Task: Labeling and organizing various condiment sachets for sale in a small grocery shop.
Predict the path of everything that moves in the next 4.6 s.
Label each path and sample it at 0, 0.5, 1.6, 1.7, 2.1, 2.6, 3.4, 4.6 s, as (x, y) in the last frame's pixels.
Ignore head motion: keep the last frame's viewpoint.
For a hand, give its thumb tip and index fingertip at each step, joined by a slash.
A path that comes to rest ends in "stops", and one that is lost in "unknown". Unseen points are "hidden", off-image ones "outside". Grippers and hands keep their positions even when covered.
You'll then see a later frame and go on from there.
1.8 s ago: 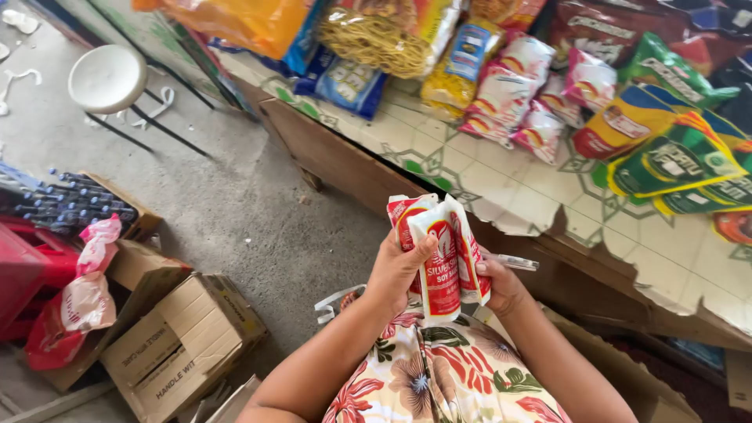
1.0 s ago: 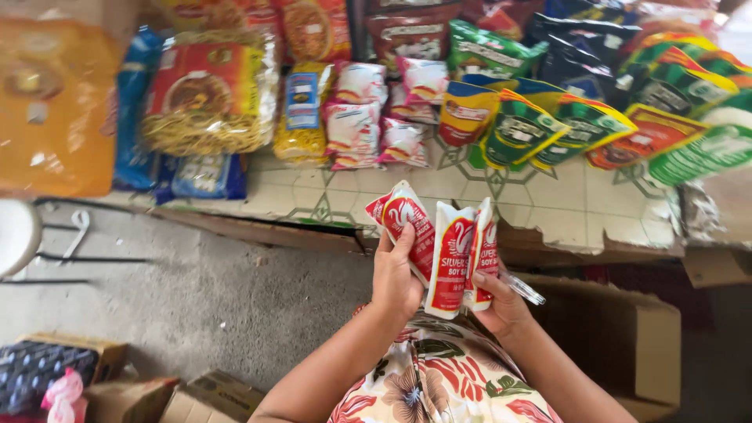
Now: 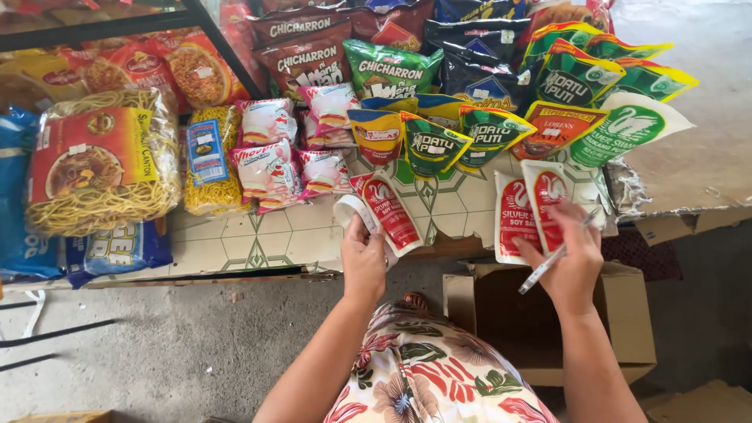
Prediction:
small red and white soy sauce pouch: (387, 214) (388, 210) (387, 197) (382, 203) (383, 218) stops
white price label strip: (354, 211) (339, 245) (321, 271) (318, 270) (309, 249) (296, 248) (299, 237) (286, 269)
clear white ballpoint pen: (549, 261) (554, 262) (412, 259) (404, 265) (399, 243) (378, 266) (397, 255) (362, 317)
left hand: (383, 226)/(380, 207) (342, 242)/(344, 223) (329, 277)/(307, 251) (323, 275)/(299, 245) (319, 265)/(299, 225) (308, 279)/(296, 242) (235, 332)/(244, 324) (272, 272)/(275, 237)
right hand: (517, 238)/(553, 210) (531, 229)/(546, 224) (395, 239)/(390, 221) (380, 246)/(377, 229) (357, 228)/(342, 227) (336, 246)/(323, 233) (340, 209)/(361, 199) (319, 300)/(334, 291)

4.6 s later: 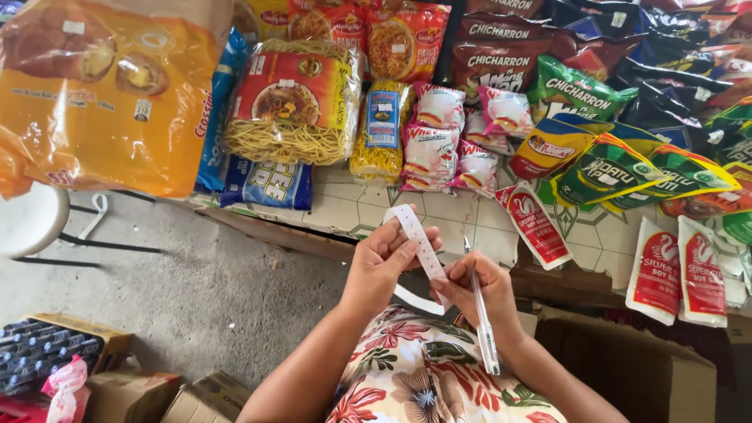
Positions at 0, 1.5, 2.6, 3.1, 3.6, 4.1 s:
small red and white soy sauce pouch: (535, 224) (535, 224) (517, 218) (520, 220) (517, 227) (528, 171)
white price label strip: (419, 243) (482, 281) (447, 269) (447, 269) (499, 269) (494, 249)
clear white ballpoint pen: (481, 310) (544, 299) (531, 244) (534, 264) (541, 255) (534, 224)
left hand: (415, 242)/(417, 211) (478, 285)/(481, 277) (498, 299)/(506, 289) (498, 298)/(502, 290) (500, 275)/(497, 269) (512, 228)/(509, 225)
right hand: (439, 282)/(456, 278) (514, 260)/(521, 260) (524, 220)/(525, 214) (537, 239)/(542, 232) (530, 229)/(543, 231) (549, 186)/(563, 199)

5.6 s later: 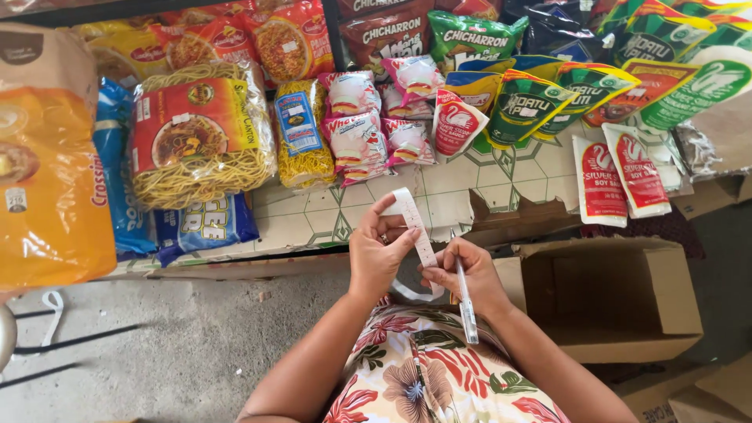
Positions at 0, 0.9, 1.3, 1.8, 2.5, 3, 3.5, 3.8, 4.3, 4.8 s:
white price label strip: (416, 231) (421, 221) (409, 217) stops
clear white ballpoint pen: (463, 291) (517, 214) (460, 192) stops
right hand: (429, 271)/(450, 268) (470, 194)/(447, 206) (423, 205)/(420, 203) stops

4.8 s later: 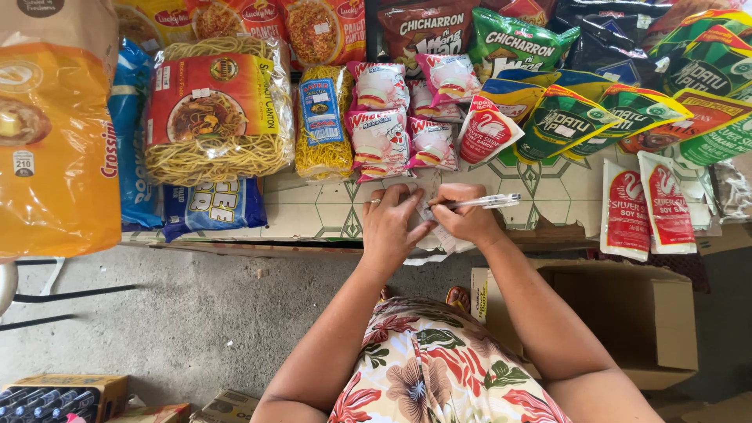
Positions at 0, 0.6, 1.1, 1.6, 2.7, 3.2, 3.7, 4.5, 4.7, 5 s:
white price label strip: (425, 215) (426, 215) (424, 214) (424, 214) (426, 214) (429, 216) (495, 245) (608, 241) (619, 251) (616, 257)
clear white ballpoint pen: (478, 202) (480, 200) (478, 200) (475, 204) (482, 209) (488, 206) (571, 284) (687, 294) (718, 291) (742, 217)
left hand: (432, 226)/(422, 192) (431, 227)/(421, 193) (431, 226)/(421, 191) (431, 226)/(421, 191) (433, 228)/(420, 190) (431, 229)/(419, 192) (502, 265)/(512, 216) (604, 260)/(613, 250) (619, 269)/(628, 257) (615, 275)/(617, 263)
right hand: (439, 205)/(439, 203) (439, 207)/(438, 207) (439, 205)/(437, 207) (438, 205)/(438, 204) (443, 211)/(444, 208) (438, 200)/(437, 197) (501, 249)/(505, 239) (639, 257)/(651, 253) (662, 257)/(672, 251) (720, 176)/(730, 175)

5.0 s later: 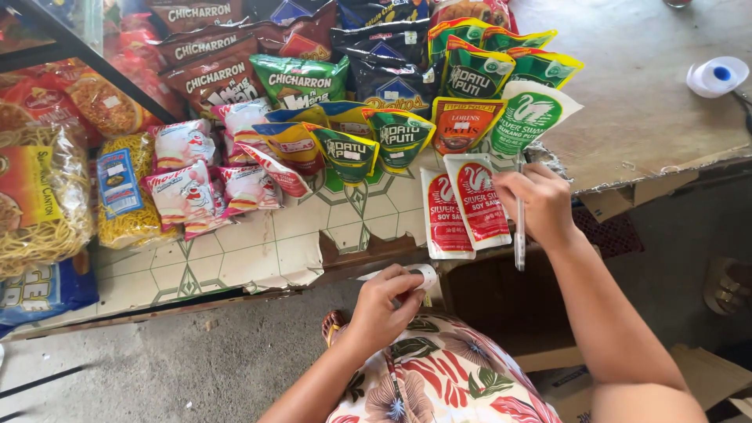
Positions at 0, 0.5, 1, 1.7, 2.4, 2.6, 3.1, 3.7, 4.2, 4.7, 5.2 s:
large Silver Swan soy sauce pouch: (478, 201) (478, 201) (478, 201) (478, 201) (478, 201) (478, 201) (478, 201) (478, 201) (478, 201) (481, 203) (485, 215)
large Silver Swan soy sauce pouch: (445, 214) (445, 214) (445, 214) (445, 214) (445, 214) (445, 214) (445, 214) (445, 214) (423, 221) (423, 226) (424, 227)
white price label strip: (421, 275) (415, 273) (408, 256) (408, 262) (445, 280) (430, 273) (431, 264) (413, 277) (413, 280) (414, 274) (416, 274)
clear white ballpoint pen: (519, 217) (511, 224) (518, 279) (480, 295) (483, 233) (496, 224) (470, 249) (448, 243) (430, 260) (494, 206) (525, 217)
left hand: (421, 293)/(422, 281) (415, 286)/(413, 276) (408, 268)/(404, 265) (412, 280)/(417, 271) (437, 288)/(444, 280) (431, 282)/(432, 273) (429, 273)/(430, 264) (409, 287)/(411, 282) (412, 282)/(413, 277) (415, 277)/(413, 271) (414, 274)/(415, 270)
right hand: (498, 183)/(500, 182) (498, 197)/(493, 194) (477, 241)/(480, 243) (439, 265)/(446, 262) (459, 194)/(466, 191) (461, 197)/(472, 194) (443, 214)/(451, 212) (428, 205)/(432, 201) (437, 229)/(429, 225) (494, 183)/(512, 185) (510, 198)/(533, 192)

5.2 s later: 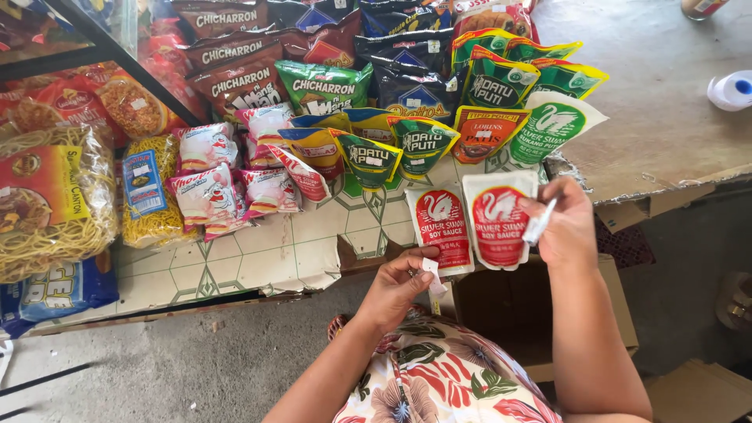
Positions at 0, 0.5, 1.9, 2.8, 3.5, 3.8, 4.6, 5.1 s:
large Silver Swan soy sauce pouch: (501, 219) (543, 155) (553, 172) (553, 172) (553, 172) (553, 172) hidden hidden
large Silver Swan soy sauce pouch: (439, 229) (439, 231) (436, 243) (491, 161) (507, 154) (507, 154) hidden hidden
white price label strip: (431, 275) (431, 274) (421, 294) (433, 292) (431, 303) (362, 311) outside outside
clear white ballpoint pen: (541, 221) (597, 172) (506, 218) (534, 153) (547, 227) (443, 290) outside outside
left hand: (429, 275)/(431, 271) (428, 276)/(429, 271) (418, 299)/(419, 295) (424, 295)/(428, 291) (423, 311)/(423, 304) (404, 337)/(404, 327) outside outside
right hand: (526, 202)/(549, 197) (581, 143)/(614, 149) (467, 202)/(479, 192) (521, 139)/(511, 138) (520, 160)/(533, 161) (407, 259)/(412, 252) outside outside

